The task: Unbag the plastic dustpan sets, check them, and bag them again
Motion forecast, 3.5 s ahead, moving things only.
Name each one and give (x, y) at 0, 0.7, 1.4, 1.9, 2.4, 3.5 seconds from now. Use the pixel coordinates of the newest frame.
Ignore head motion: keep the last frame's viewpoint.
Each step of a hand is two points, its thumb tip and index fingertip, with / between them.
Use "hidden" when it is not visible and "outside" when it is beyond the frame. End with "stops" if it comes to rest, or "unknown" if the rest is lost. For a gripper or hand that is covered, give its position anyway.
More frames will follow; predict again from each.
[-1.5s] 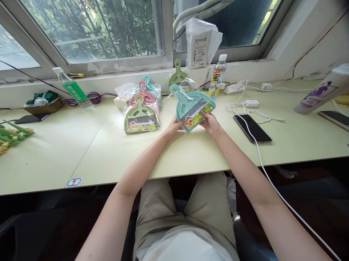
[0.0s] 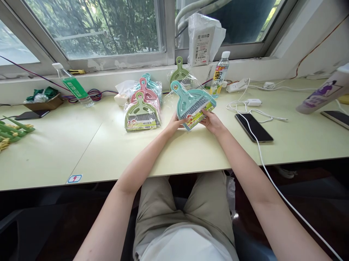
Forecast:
left hand: (190, 119)/(185, 107) (191, 115)/(191, 109) (194, 118)/(194, 113) (192, 117)/(190, 112) stops

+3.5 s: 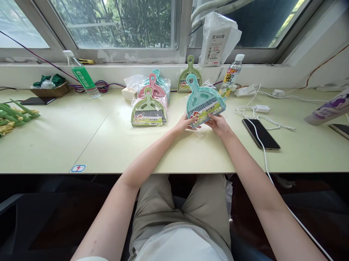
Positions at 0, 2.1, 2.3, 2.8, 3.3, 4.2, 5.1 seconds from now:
bagged blue dustpan set: (203, 102) (197, 104) (204, 100) (203, 102) (197, 106) (190, 109) (195, 111)

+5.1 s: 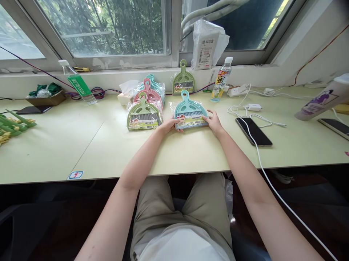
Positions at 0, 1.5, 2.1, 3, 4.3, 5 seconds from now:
bagged blue dustpan set: (190, 113) (192, 111) (191, 110) (190, 111) (208, 107) (209, 106)
left hand: (184, 122)/(183, 115) (184, 118)/(181, 114) (180, 118)/(179, 112) (180, 115)/(178, 112) (169, 111)/(171, 111) (168, 113)/(170, 111)
right hand: (201, 116)/(205, 111) (200, 118)/(206, 111) (203, 116)/(206, 111) (200, 117)/(203, 110) (207, 103)/(204, 100) (171, 98)/(166, 96)

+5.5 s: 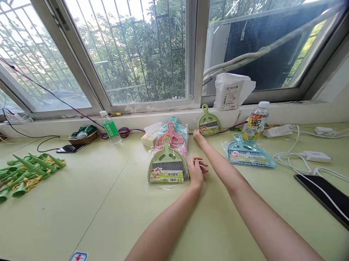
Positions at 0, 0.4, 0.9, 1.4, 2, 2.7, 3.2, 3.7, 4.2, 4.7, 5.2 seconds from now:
green dustpan: (205, 119) (200, 119) (251, 152) (219, 161) (215, 158) (212, 157) (217, 161) (229, 163) (241, 178) (272, 151) (257, 152)
green hand brush: (205, 121) (200, 120) (251, 153) (222, 163) (218, 160) (215, 159) (220, 163) (232, 164) (242, 175) (275, 152) (260, 152)
yellow paper label card: hidden hidden hidden (242, 177) (241, 174) (240, 180) (245, 183) (273, 188) (287, 197) (316, 174) (307, 181)
clear plastic bag: (205, 120) (201, 119) (262, 156) (227, 167) (226, 167) (225, 166) (229, 172) (239, 173) (249, 194) (251, 189) (228, 169)
left hand: (197, 161)/(202, 159) (196, 159)/(199, 158) (191, 152)/(205, 158) (190, 155)/(207, 156) (207, 167)/(205, 167) (206, 165)/(207, 163) (203, 157)/(206, 157) unknown

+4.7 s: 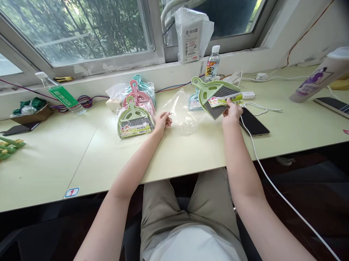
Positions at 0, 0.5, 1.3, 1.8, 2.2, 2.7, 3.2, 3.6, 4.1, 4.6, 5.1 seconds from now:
green dustpan: (215, 96) (205, 98) (187, 110) (189, 126) (187, 125) (189, 128) (185, 126) (185, 128) stops
green hand brush: (216, 96) (206, 98) (189, 110) (190, 127) (188, 126) (189, 129) (205, 114) (214, 120) (213, 120) (213, 120) (214, 123)
yellow paper label card: (226, 99) (217, 101) (202, 107) (236, 108) (239, 112) stops
clear plastic bag: (180, 112) (166, 103) (170, 102) stops
left hand: (169, 112)/(171, 114) (166, 110)/(168, 112) (178, 115)/(178, 110) (179, 115)/(181, 117) (178, 115)/(181, 116) (178, 115)/(181, 118) (173, 116)/(175, 121) (172, 116)/(171, 122) (169, 115)/(170, 121) (169, 115)/(170, 120) (172, 118)/(172, 122)
right hand: (227, 98)/(229, 100) (216, 99)/(219, 101) (199, 107)/(202, 105) (237, 105)/(232, 104) (198, 103)/(194, 109) (185, 114)/(186, 119) (208, 100)/(204, 108) (218, 110)/(220, 112) (219, 107)/(220, 110) (218, 108)/(220, 110) (209, 113)/(212, 114)

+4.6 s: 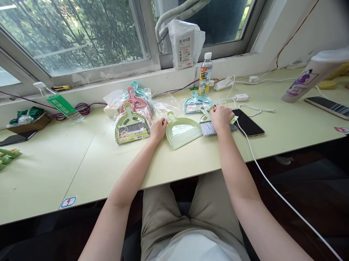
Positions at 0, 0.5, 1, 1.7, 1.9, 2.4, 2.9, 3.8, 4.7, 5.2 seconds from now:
green dustpan: (183, 131) (183, 133) (186, 135) (190, 133) (191, 133) (189, 135) (190, 134) (186, 127) (177, 119) (177, 119)
green hand brush: (210, 123) (211, 126) (206, 106) (189, 135) (190, 134) (191, 136) (192, 135) (187, 130) (179, 121) (178, 121)
yellow paper label card: (232, 117) (232, 117) (232, 117) (232, 117) (232, 117) (232, 117) (232, 117) (232, 117) (227, 116) (209, 94)
left hand: (166, 120)/(168, 125) (170, 122)/(170, 126) (173, 123)/(171, 128) (178, 125)/(176, 131) (177, 127)/(177, 130) (175, 128)/(178, 125) (174, 128)/(176, 127) (172, 118)/(169, 109) (169, 119)/(169, 120) (168, 119)/(168, 119)
right hand: (214, 111)/(216, 112) (205, 116)/(209, 117) (206, 98)/(206, 102) (183, 126)/(187, 126) (184, 126)/(187, 126) (180, 130)/(182, 129) (181, 129)/(182, 128) (180, 121)/(183, 120) (208, 116)/(214, 109) (212, 102)/(209, 98)

